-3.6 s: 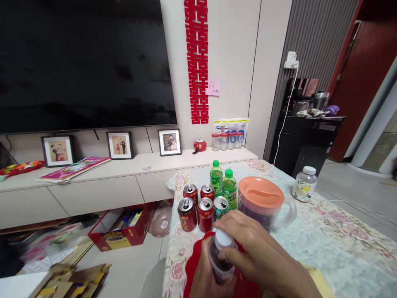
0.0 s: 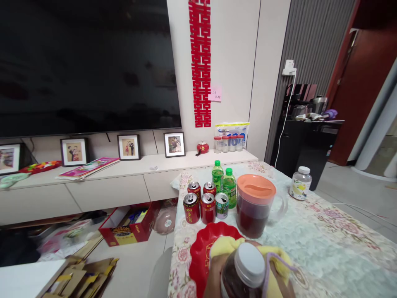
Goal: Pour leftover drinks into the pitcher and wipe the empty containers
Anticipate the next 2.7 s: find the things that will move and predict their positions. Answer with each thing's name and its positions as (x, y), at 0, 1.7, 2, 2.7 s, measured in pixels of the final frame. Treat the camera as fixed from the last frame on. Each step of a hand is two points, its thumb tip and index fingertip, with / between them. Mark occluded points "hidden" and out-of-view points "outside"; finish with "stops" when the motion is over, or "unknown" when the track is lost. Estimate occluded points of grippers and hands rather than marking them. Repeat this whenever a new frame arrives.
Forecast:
clear plastic tea bottle with white cap: hidden hidden (196, 235) (203, 257)
yellow cloth with purple trim: hidden (228, 262) (227, 267) (224, 280)

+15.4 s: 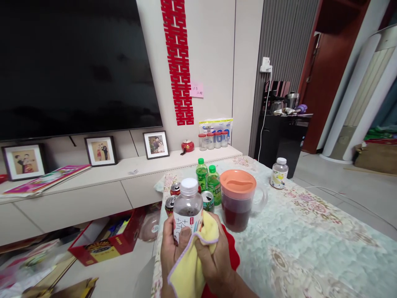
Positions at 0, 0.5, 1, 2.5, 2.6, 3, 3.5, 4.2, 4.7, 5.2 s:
clear plastic tea bottle with white cap: (187, 218) (203, 247) (188, 230) hidden hidden hidden hidden (186, 225) (189, 228) (192, 230)
yellow cloth with purple trim: (194, 261) (225, 249) (203, 254) (240, 254) (239, 254) (223, 252) (207, 250) (199, 255) (233, 245) (226, 245)
left hand: (185, 222)/(180, 215) (193, 244)/(197, 233) (181, 235)/(185, 232) unknown
right hand: (197, 237)/(199, 212) (221, 216)/(210, 208) (204, 230)/(197, 223) (230, 248)/(225, 232) (229, 245)/(227, 233) unknown

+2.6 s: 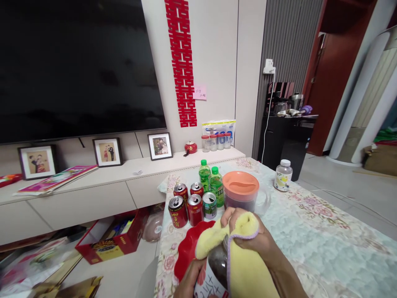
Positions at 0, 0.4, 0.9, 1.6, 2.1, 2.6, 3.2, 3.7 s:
clear plastic tea bottle with white cap: hidden hidden hidden (189, 225) (192, 228) (195, 230) (201, 238) (197, 232)
yellow cloth with purple trim: (242, 255) (226, 253) (209, 250) (202, 255) (236, 246) (229, 246) (219, 247) (217, 256)

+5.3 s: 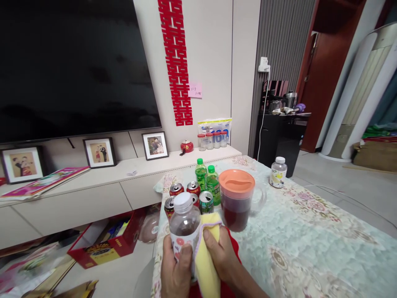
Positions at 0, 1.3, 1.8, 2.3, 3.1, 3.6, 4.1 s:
clear plastic tea bottle with white cap: (185, 231) (185, 230) (187, 228) (193, 242) (181, 226) (201, 252) (184, 233)
yellow cloth with purple trim: (207, 256) (204, 258) (203, 255) (212, 248) (201, 254) (202, 257) (203, 260)
left hand: (183, 236)/(180, 227) (182, 240)/(179, 228) (178, 240)/(181, 229) (193, 249)/(187, 235) (185, 235)/(174, 224) (201, 259)/(197, 237) (185, 243)/(175, 236)
right hand: (202, 229)/(196, 233) (201, 236)/(193, 229) (198, 252)/(201, 219) (211, 232)/(206, 222) (196, 242)/(193, 228) unknown

